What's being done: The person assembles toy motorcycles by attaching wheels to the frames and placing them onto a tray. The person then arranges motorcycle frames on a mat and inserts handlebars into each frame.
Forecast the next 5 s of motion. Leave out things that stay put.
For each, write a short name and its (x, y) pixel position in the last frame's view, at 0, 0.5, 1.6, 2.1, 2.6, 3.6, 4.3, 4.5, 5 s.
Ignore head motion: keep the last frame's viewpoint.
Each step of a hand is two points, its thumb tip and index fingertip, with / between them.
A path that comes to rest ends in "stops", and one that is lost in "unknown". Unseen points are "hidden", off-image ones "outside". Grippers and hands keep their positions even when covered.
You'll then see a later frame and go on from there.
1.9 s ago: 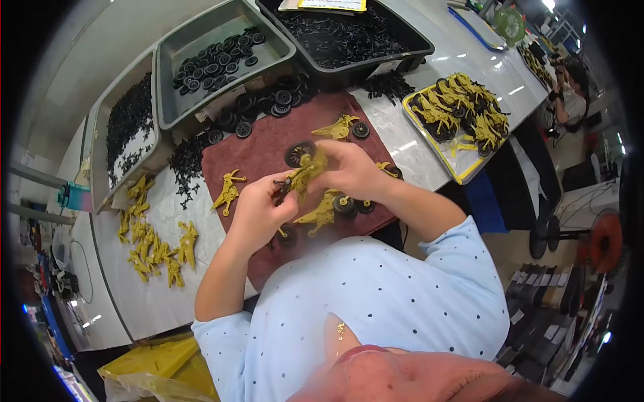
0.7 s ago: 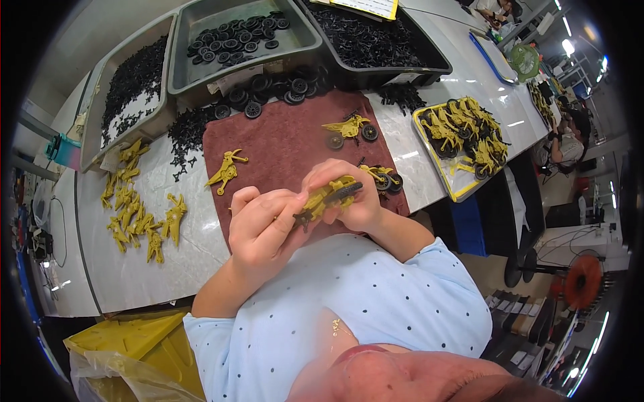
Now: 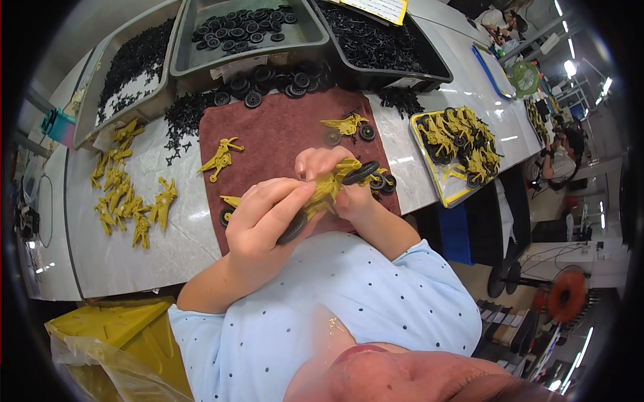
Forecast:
yellow toy motorcycle: (324, 191) (316, 181) (304, 185) (298, 193) (288, 163) (300, 186) (285, 166) (305, 193) (297, 195)
left hand: (310, 213)/(309, 185) (305, 200)/(301, 171) (292, 203)/(291, 177) (288, 208)/(286, 185) (271, 188)/(277, 167) (290, 212)/(289, 191) (279, 201)/(284, 186) (287, 215)/(288, 199) (291, 212)/(287, 190)
right hand: (346, 207)/(323, 171) (340, 191)/(312, 158) (304, 197)/(301, 157) (298, 214)/(297, 178) (297, 205)/(339, 154) (304, 211)/(303, 191) (300, 215)/(321, 195) (314, 195)/(334, 148) (301, 209)/(299, 178)

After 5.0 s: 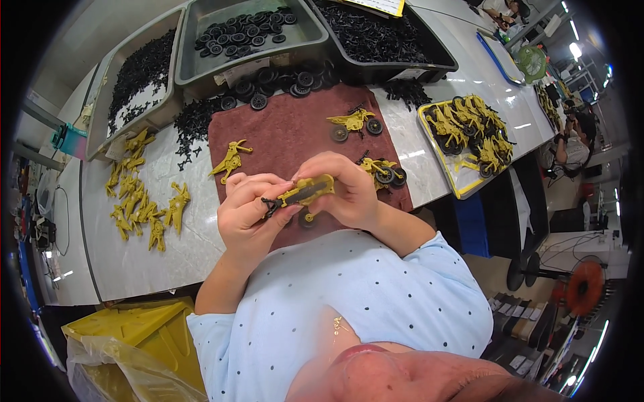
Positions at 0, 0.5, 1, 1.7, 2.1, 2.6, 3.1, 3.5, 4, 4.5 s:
yellow toy motorcycle: (302, 193) (290, 185) (284, 180) (284, 187) (283, 186) (297, 192) (301, 196) (288, 205) (298, 200) (292, 194)
left hand: (298, 210)/(291, 188) (285, 224)/(265, 156) (263, 195)/(242, 170) (277, 198)/(267, 179) (278, 195)/(268, 172) (288, 194)/(292, 175) (288, 207)/(297, 202) (294, 225)/(278, 181) (291, 212)/(288, 200) (278, 187)/(294, 197)
right hand: (307, 206)/(302, 175) (311, 198)/(306, 194) (326, 168)/(314, 133) (306, 193)/(297, 167) (305, 188)/(296, 166) (306, 202)/(298, 176) (307, 215)/(296, 190) (303, 220)/(293, 189) (304, 207)/(294, 189) (327, 194)/(294, 159)

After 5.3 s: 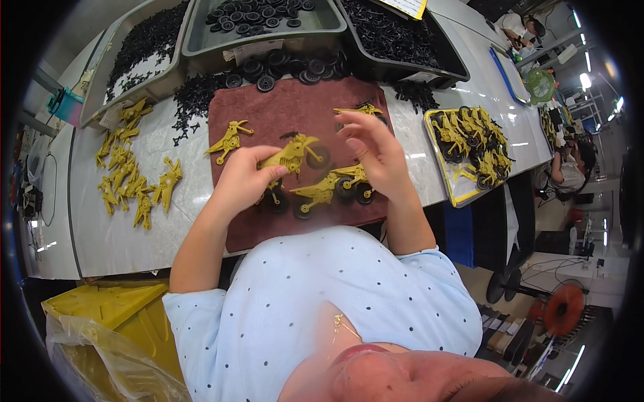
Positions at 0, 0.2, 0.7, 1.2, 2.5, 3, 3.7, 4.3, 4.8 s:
yellow toy motorcycle: (290, 156) (297, 144) (308, 151) stops
yellow toy motorcycle: (362, 112) (362, 112) (362, 112) (373, 114) (358, 115) (356, 113) (366, 121) (376, 143) (374, 136)
yellow motorcycle frame half: (228, 141) (228, 141) (233, 134) (374, 110) (372, 111) (369, 109) (389, 116) (400, 135) (398, 129)
left hand: (286, 170)/(287, 157) (292, 150)/(290, 139) (231, 149)/(220, 135) (357, 125)/(360, 108) (346, 126)/(350, 114) (348, 127)/(350, 116) (359, 130)/(364, 110) (368, 152)/(372, 134) (369, 163)/(369, 103)
right hand: (350, 142)/(342, 117) (366, 140)/(359, 122) (374, 139)/(368, 125) (373, 104)/(371, 94) (351, 116)/(365, 96) (351, 118)/(368, 102) (375, 129)/(375, 109) (378, 149)/(379, 130) (384, 150)/(392, 142)

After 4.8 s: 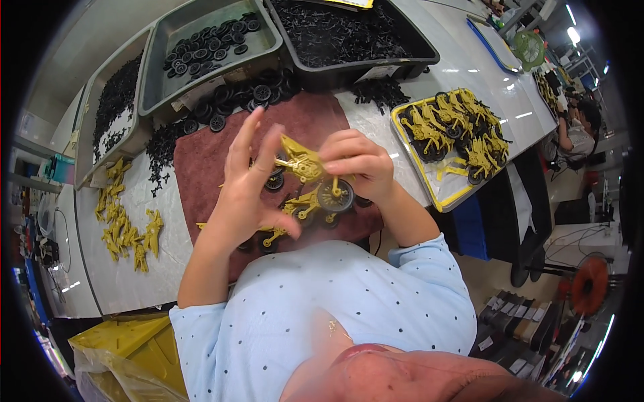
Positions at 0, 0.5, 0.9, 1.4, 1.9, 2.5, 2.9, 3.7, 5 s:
yellow toy motorcycle: (279, 176) (279, 176) (279, 176) (279, 176) (249, 190) (246, 198) (250, 180) (469, 172) hidden
yellow toy motorcycle: (305, 166) (283, 171) (274, 175) (252, 176) (248, 178) (243, 185) (248, 167) (473, 161) hidden
yellow motorcycle frame half: (305, 164) (283, 169) (273, 173) (252, 175) (248, 177) (242, 184) (247, 167) (473, 160) hidden
yellow toy motorcycle: (221, 234) (221, 234) (221, 234) (221, 234) (221, 234) (221, 234) (221, 234) (254, 232) (269, 195)
left hand: (301, 199)/(285, 134) (269, 180)/(264, 153) (268, 185)/(265, 169) (185, 190)/(184, 174) (236, 248)/(227, 216) (214, 263)/(199, 221) (233, 259)/(222, 217) (252, 252)/(248, 207) (267, 214)/(264, 176)
right hand: (324, 177)/(324, 169) (319, 176)/(326, 117) (301, 175)/(291, 153) (260, 167)/(260, 144) (271, 200)/(235, 173) (269, 200)/(239, 178) (271, 186)/(254, 162) (452, 175)/(468, 158) (332, 208)/(320, 183)

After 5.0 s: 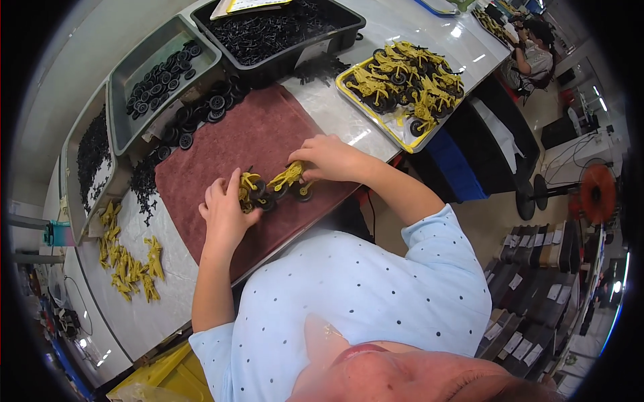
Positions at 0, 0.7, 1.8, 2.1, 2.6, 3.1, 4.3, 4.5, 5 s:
yellow toy motorcycle: (289, 176) (292, 176) (290, 202) (285, 209) (274, 211) (230, 196) (245, 209) (245, 219) (242, 225)
left hand: (251, 207)/(238, 173) (285, 191)/(278, 176) (278, 221)/(272, 203) (283, 226)/(271, 206) (273, 230)/(264, 208) (250, 228)/(244, 210) (248, 232)/(237, 212) (256, 234)/(240, 211) (266, 240)/(252, 220)
right hand: (308, 183)/(290, 164) (301, 185)/(290, 161) (293, 222)/(284, 197) (290, 223)/(279, 200) (284, 226)/(275, 200) (272, 249)/(284, 216) (267, 242)/(266, 178) (273, 237)/(255, 197) (267, 242)/(257, 213)

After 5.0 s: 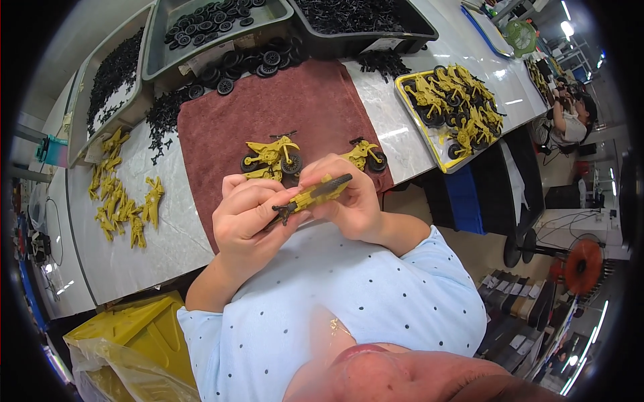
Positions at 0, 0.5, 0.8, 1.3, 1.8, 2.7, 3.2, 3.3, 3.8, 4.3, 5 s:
yellow toy motorcycle: (271, 153) (271, 153) (271, 153) (271, 153) (283, 151) (268, 141) (267, 150) (266, 158) (276, 163) (373, 151) (480, 101)
yellow toy motorcycle: hidden hidden hidden (274, 178) (274, 178) (274, 178) (274, 178) (274, 178) (285, 177) (386, 164) (486, 112)
yellow toy motorcycle: (307, 197) (310, 178) (308, 176) (350, 152) (350, 161) (343, 154) (378, 128) (401, 124) (489, 142) hidden hidden
yellow toy motorcycle: (360, 154) (360, 154) (360, 154) (360, 154) (360, 154) (344, 165) (376, 135) (398, 131) (487, 145) hidden hidden
left hand: (302, 216)/(300, 193) (284, 211)/(272, 175) (274, 204)/(267, 181) (267, 173)/(253, 129) (278, 189)/(273, 129) (261, 143)/(273, 134) (259, 163)/(262, 143) (263, 172)/(263, 146) (269, 195)/(274, 141) (342, 160)/(384, 129) (465, 111)/(496, 94)
right hand: (309, 220)/(306, 186) (331, 189)/(315, 159) (327, 187)/(313, 156) (364, 149)/(360, 136) (369, 168)/(352, 145) (356, 166)/(348, 144) (383, 147)/(382, 122) (402, 142)/(406, 118) (480, 147)/(496, 142) (438, 144)/(453, 130) (463, 156)/(488, 148)

